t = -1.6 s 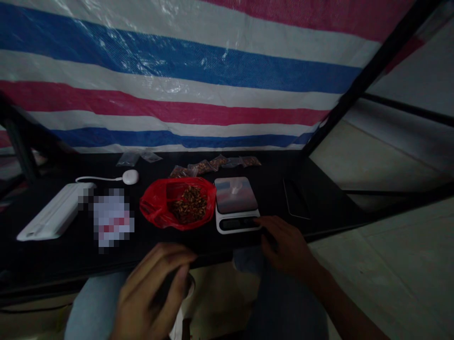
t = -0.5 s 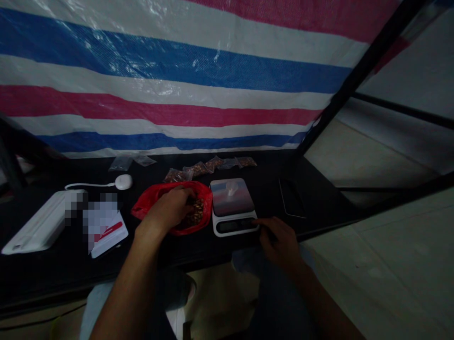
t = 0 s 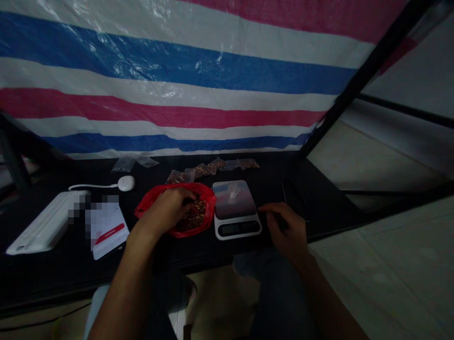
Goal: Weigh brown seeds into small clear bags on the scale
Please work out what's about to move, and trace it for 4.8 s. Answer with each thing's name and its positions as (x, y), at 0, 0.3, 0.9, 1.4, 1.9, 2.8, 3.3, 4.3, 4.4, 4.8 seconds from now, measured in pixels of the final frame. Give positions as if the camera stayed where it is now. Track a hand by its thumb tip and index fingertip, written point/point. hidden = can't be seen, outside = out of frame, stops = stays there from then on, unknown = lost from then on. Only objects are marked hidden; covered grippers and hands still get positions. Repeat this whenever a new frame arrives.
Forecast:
portion of brown seeds: (193, 199) (197, 194) (235, 186) stops
left hand: (189, 203)/(198, 201) (197, 194)/(204, 193) (237, 189)/(246, 187) (239, 185)/(248, 183) (179, 194)/(188, 194) (179, 210)/(188, 210) (196, 197)/(202, 198) (233, 187)/(243, 184) (234, 187)/(243, 184) (220, 180)/(226, 182)
right hand: (270, 211)/(260, 211) (265, 181)/(256, 181) (258, 177)/(252, 177) (251, 197)/(249, 198) (238, 184)/(234, 186) (198, 201)/(192, 206) (231, 188)/(227, 188) (240, 203)/(238, 206) (240, 201)/(239, 206) (241, 188)/(239, 191)

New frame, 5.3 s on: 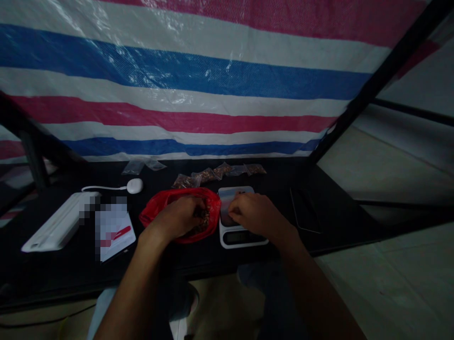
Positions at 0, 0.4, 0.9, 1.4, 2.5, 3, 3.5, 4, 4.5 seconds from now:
left hand: (200, 218)/(207, 213) (196, 212)/(205, 212) (184, 215)/(197, 213) (182, 215)/(191, 215) (231, 190)/(238, 190) (234, 189)/(244, 189) (242, 194)/(251, 193) (241, 193)/(256, 182) (234, 187)/(248, 174)
right hand: (233, 212)/(232, 217) (239, 192)/(234, 194) (206, 213)/(198, 214) (206, 214)/(199, 219) (239, 194)/(235, 195) (239, 195)/(239, 186) (249, 186)/(245, 184) (249, 193)/(244, 190) (247, 193)/(243, 192)

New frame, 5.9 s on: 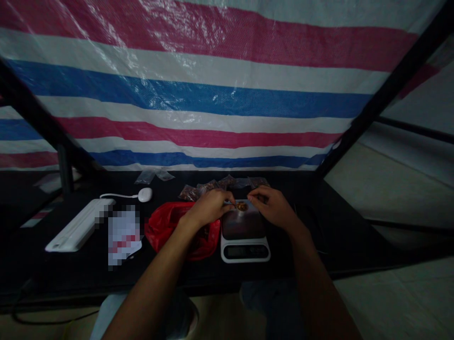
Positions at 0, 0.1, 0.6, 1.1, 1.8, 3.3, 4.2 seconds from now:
small clear bag: (243, 182) (243, 182) (243, 182) (243, 182) (243, 182) (248, 171) (224, 201)
left hand: (232, 206)/(235, 206) (233, 207)/(236, 207) (234, 208)/(238, 209) (246, 202)/(249, 201) (245, 206)/(250, 208) (208, 200)/(211, 194) (226, 218)/(221, 189)
right hand: (250, 197)/(246, 200) (251, 197)/(247, 200) (254, 196)/(249, 199) (254, 196)/(250, 199) (254, 196)/(249, 198) (249, 172)/(246, 161) (221, 210)/(224, 208)

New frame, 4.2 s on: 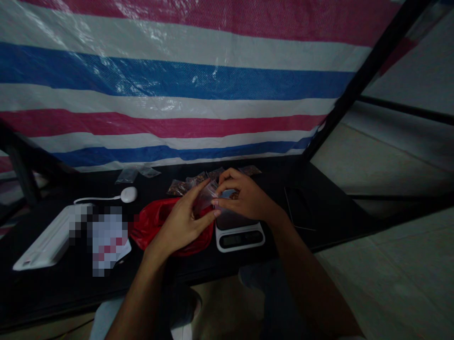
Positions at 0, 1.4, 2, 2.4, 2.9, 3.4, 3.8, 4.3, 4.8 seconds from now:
small clear bag: (215, 193) (229, 196) (204, 190) (226, 186) (231, 203) (223, 201) (223, 202) (200, 197) (221, 170)
portion of brown seeds: hidden (224, 197) (200, 193) (198, 188) (197, 191) (202, 197) (205, 201) (202, 198) (224, 173)
left hand: (218, 209)/(211, 181) (222, 208)/(218, 181) (215, 201)/(203, 173) (203, 191)/(201, 174) (206, 194)/(191, 170) (209, 199)/(200, 173) (214, 204)/(211, 181) (213, 201)/(203, 174) (183, 208)/(187, 209)
right hand: (212, 202)/(215, 199) (226, 204)/(219, 193) (207, 196)/(197, 190) (226, 196)/(217, 183) (246, 204)/(240, 205) (230, 196)/(225, 197) (240, 198)/(235, 197) (204, 195)/(200, 201) (231, 164)/(227, 165)

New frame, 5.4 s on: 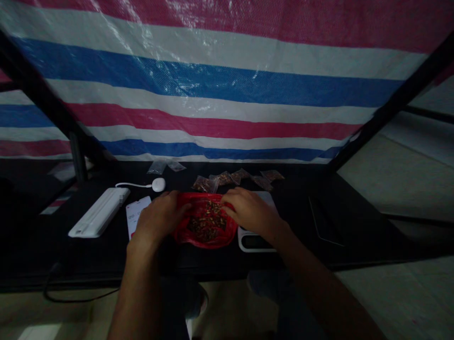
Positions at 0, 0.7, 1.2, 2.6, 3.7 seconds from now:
red plastic bag of seeds: (204, 220) (203, 219) (202, 219) (193, 224) (193, 224)
pinch of brown seeds: hidden hidden (210, 219) (249, 199) (250, 202)
left hand: (187, 201)/(181, 201) (191, 192)/(194, 192) (192, 196)/(193, 190) (210, 214)/(215, 215) (210, 215)/(215, 216)
right hand: (223, 207)/(221, 210) (203, 230)/(203, 216) (216, 218)/(209, 224) (249, 201)/(243, 197) (231, 183)/(228, 186)

